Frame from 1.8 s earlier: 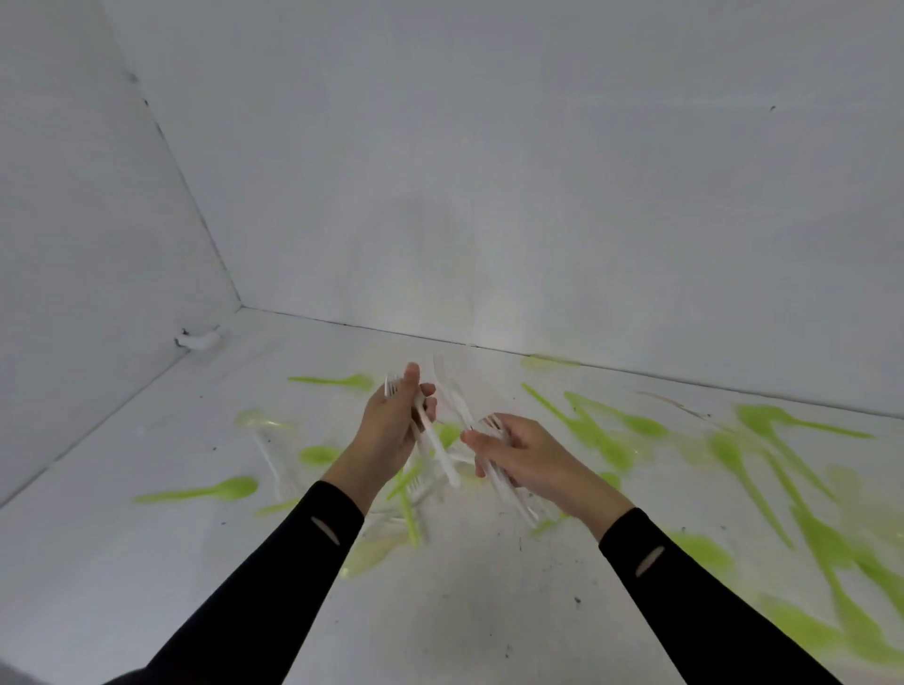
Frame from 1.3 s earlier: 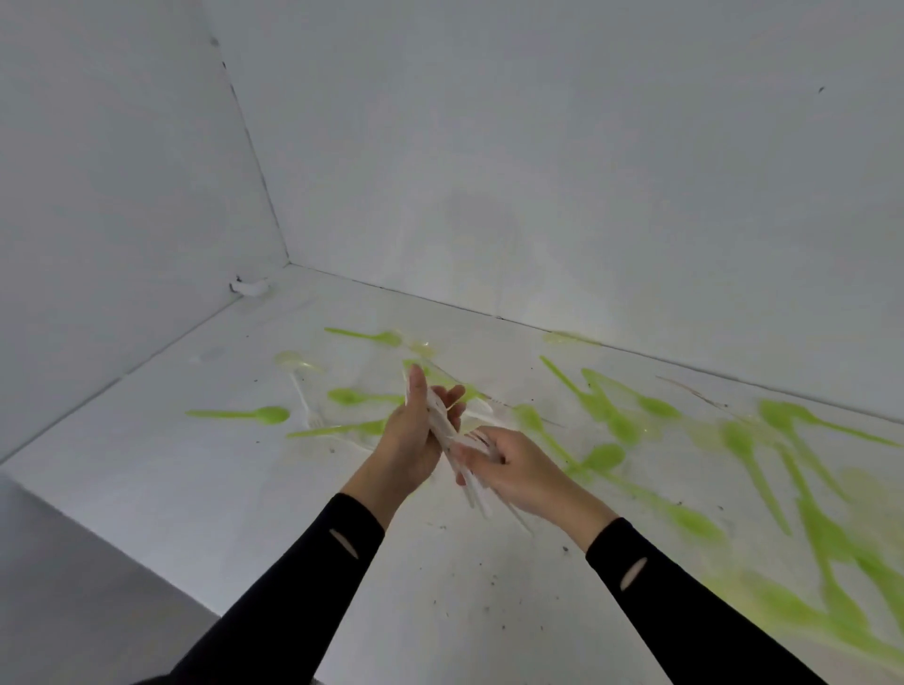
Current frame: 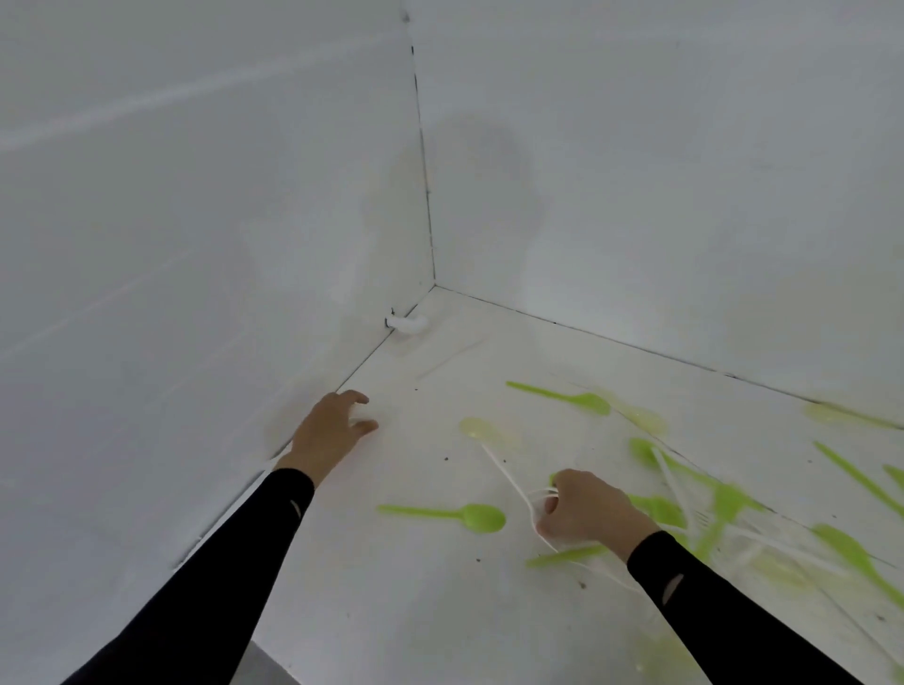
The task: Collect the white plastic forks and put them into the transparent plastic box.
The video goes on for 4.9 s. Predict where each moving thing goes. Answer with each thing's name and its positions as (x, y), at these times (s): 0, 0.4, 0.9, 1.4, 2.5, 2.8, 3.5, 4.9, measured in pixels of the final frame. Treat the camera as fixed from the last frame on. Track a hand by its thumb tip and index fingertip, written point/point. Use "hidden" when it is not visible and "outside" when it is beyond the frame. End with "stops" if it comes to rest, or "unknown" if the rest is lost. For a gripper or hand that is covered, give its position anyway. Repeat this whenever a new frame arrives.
bunch of white plastic forks: (322, 431) (345, 393) (381, 338) (403, 345) (621, 476) (835, 662) outside (841, 666)
small bunch of white plastic forks: (565, 501) (549, 470) (493, 339) (507, 356) (902, 591) outside outside outside
white plastic fork: (514, 487) (506, 452) hidden hidden hidden hidden hidden hidden
white plastic fork: (451, 362) (451, 362) (451, 362) (469, 360) hidden hidden hidden hidden
left hand: (374, 425)/(364, 405) (395, 372)/(388, 373) (396, 340)/(386, 324) (427, 346)/(419, 344) (651, 389)/(647, 403) outside outside (873, 579)/(840, 609)
right hand: (547, 499)/(557, 503) (527, 483)/(545, 475) (494, 341)/(485, 332) (507, 357)/(501, 349) (867, 531)/(853, 536) outside/(901, 583) outside outside/(887, 574)

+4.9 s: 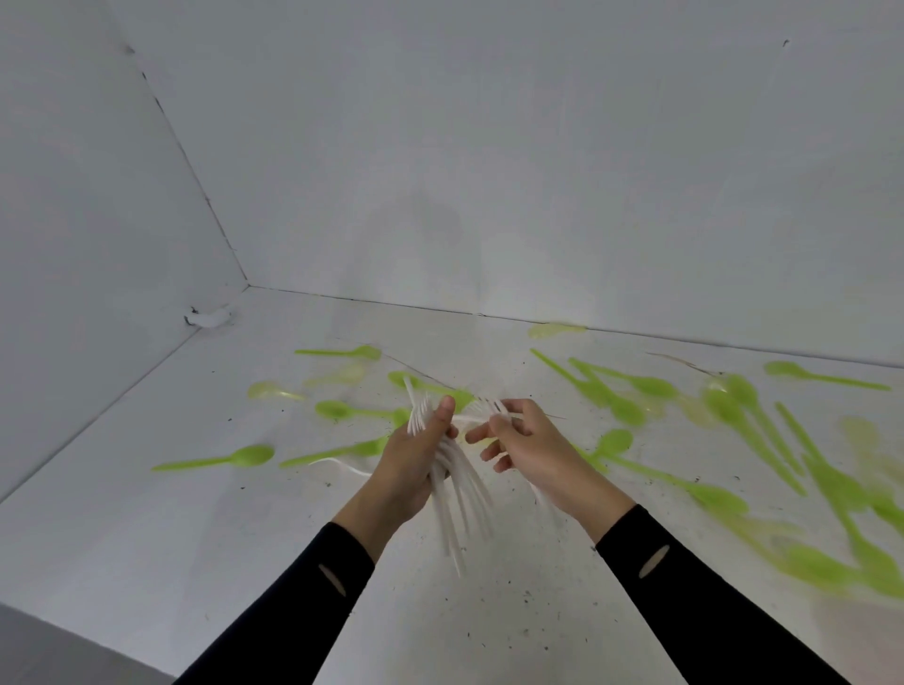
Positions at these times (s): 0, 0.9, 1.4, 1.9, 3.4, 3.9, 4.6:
bunch of white plastic forks: (445, 466) (458, 460) (462, 456) (468, 450) (458, 457) (452, 491) (270, 487)
white plastic fork: (342, 463) (342, 463) (342, 463) (342, 463) (342, 463) (342, 463) (360, 469)
left hand: (453, 400)/(454, 432) (459, 387)/(471, 414) (433, 399)/(465, 407) (431, 404)/(452, 391) (421, 393)/(476, 420) (446, 409)/(464, 415) (322, 480)/(321, 463)
right hand: (495, 415)/(490, 404) (451, 440)/(448, 418) (462, 451)/(462, 420) (459, 439)/(468, 405) (455, 450)/(455, 426) (433, 474)/(430, 436) (413, 525)/(384, 487)

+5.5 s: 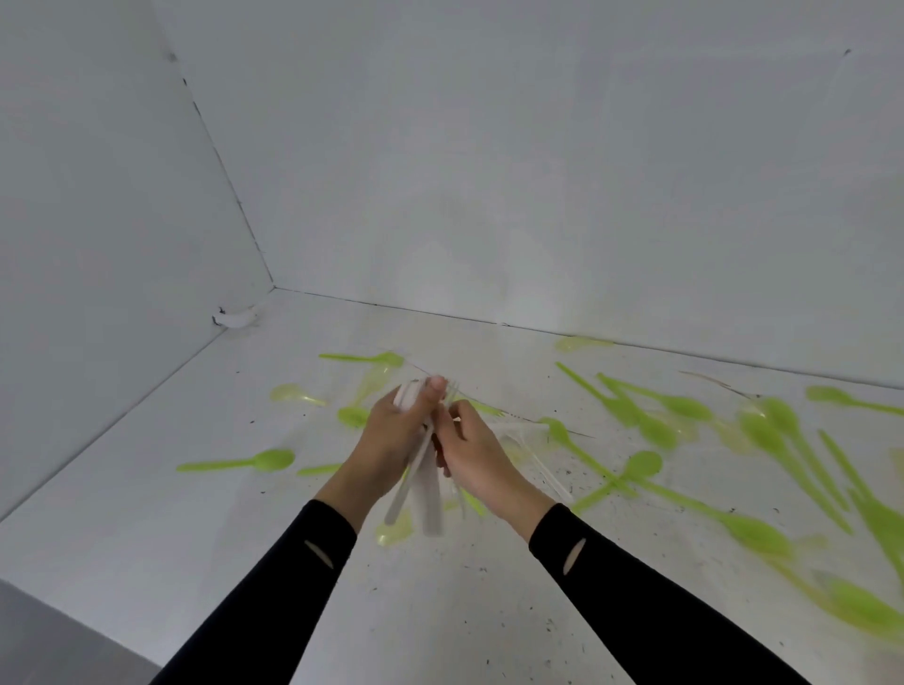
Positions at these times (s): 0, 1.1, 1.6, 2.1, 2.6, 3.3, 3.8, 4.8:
bunch of white plastic forks: (421, 452) (413, 404) (402, 401) (486, 393) (774, 429) outside outside outside
white plastic fork: (511, 425) (485, 426) (530, 400) (670, 403) outside outside outside outside
white plastic fork: (544, 469) (525, 423) (566, 455) (684, 469) outside outside outside outside
white plastic fork: (465, 454) (465, 454) (465, 454) (585, 441) outside hidden outside hidden
left hand: (444, 379)/(447, 403) (436, 407)/(436, 401) (446, 415)/(457, 408) (498, 405)/(509, 400) (821, 463)/(804, 447) outside outside outside
right hand: (435, 401)/(434, 427) (509, 438)/(508, 412) (543, 424)/(535, 432) (664, 425)/(645, 425) outside outside outside outside

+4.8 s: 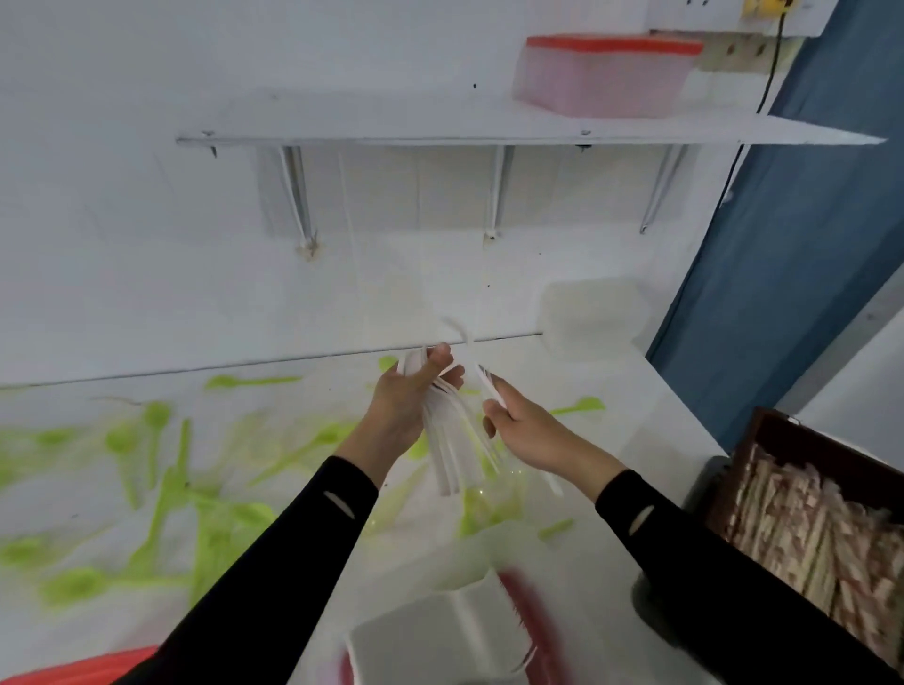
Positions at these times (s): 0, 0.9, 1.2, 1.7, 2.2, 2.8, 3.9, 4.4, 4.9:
bunch of white plastic forks: (444, 421) (468, 416) (470, 418) (468, 416) (485, 433) (484, 428) (479, 422) (478, 405) (463, 373)
white plastic fork: (483, 373) (501, 380) (505, 377) (490, 390) hidden hidden hidden hidden hidden
white plastic fork: (530, 449) (541, 394) (566, 460) (567, 451) (504, 394) (520, 434) hidden hidden hidden
left hand: (451, 349)/(451, 353) (448, 359)/(449, 361) (457, 354)/(455, 354) (443, 348)/(451, 353) (492, 373)/(498, 381) (497, 375)/(493, 377) (441, 356)/(459, 371) (462, 360)/(468, 362) (484, 365)/(469, 356)
right hand: (486, 397)/(469, 375) (514, 392)/(512, 372) (510, 402)/(502, 423) (518, 393)/(531, 435) (512, 396)/(496, 385) (494, 418)/(487, 390) (481, 472)/(473, 388) (495, 441)/(487, 407) (494, 417)/(486, 405)

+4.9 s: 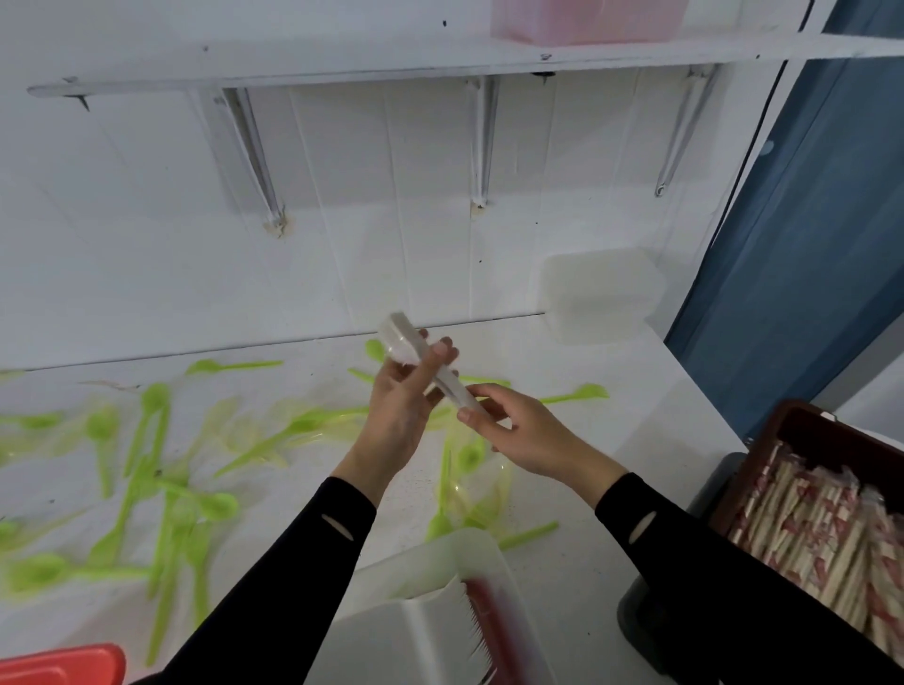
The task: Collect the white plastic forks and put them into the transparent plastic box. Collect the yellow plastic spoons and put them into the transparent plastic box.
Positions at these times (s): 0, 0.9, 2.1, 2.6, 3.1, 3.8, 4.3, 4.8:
bunch of white plastic forks: (424, 360) (416, 581) outside outside outside hidden hidden hidden
small red lid: (64, 667) (64, 667) (64, 667) (64, 667) (64, 667) (64, 667) (64, 667) outside
left hand: (448, 351)/(438, 340) (431, 564)/(435, 536) outside/(450, 670) outside/(464, 673) (281, 625)/(291, 597) (323, 602)/(352, 587) outside outside
right hand: (462, 410)/(458, 395) (469, 457)/(471, 470) (489, 458)/(487, 469) (489, 459)/(489, 472) (414, 500)/(403, 503) (447, 552)/(457, 565) outside outside/(137, 654)

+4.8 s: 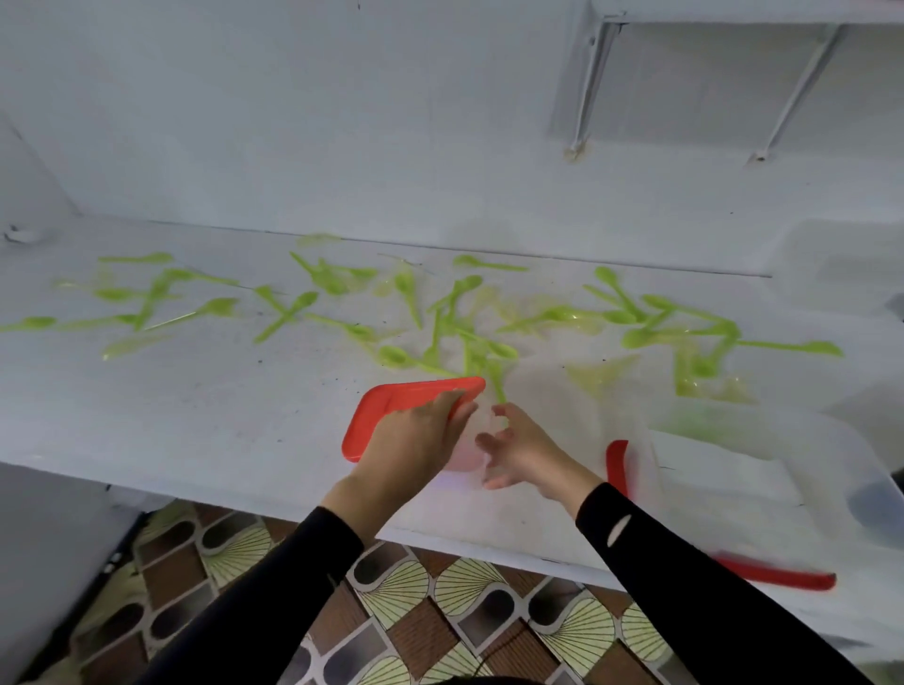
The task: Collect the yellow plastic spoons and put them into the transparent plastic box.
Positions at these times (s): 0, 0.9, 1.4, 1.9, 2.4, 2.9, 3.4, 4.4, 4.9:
small red lid: (407, 414) (489, 486) (524, 475) (526, 455) stops
small transparent plastic box: (445, 449) (540, 393) (531, 451) (528, 441) stops
translucent yellow plastic spoon: hidden hidden hidden hidden (710, 378) (697, 376) (691, 345) (666, 322) (639, 310)
translucent yellow plastic spoon: hidden hidden hidden hidden (749, 383) (753, 369) (748, 317) hidden hidden
left hand: (471, 396)/(472, 389) (412, 452)/(430, 465) (446, 418)/(469, 459) (506, 364)/(526, 364) (711, 352)/(694, 345) (695, 366)/(686, 362) (719, 302)/(714, 311) (677, 267)/(666, 280) (657, 243)/(650, 274)
right hand: (476, 436)/(489, 409) (607, 354)/(600, 373) (601, 418)/(586, 416) (609, 355)/(605, 364) (775, 349)/(755, 351) (734, 363)/(743, 362) (719, 320)/(728, 310) (701, 351)/(673, 339) (689, 353)/(671, 337)

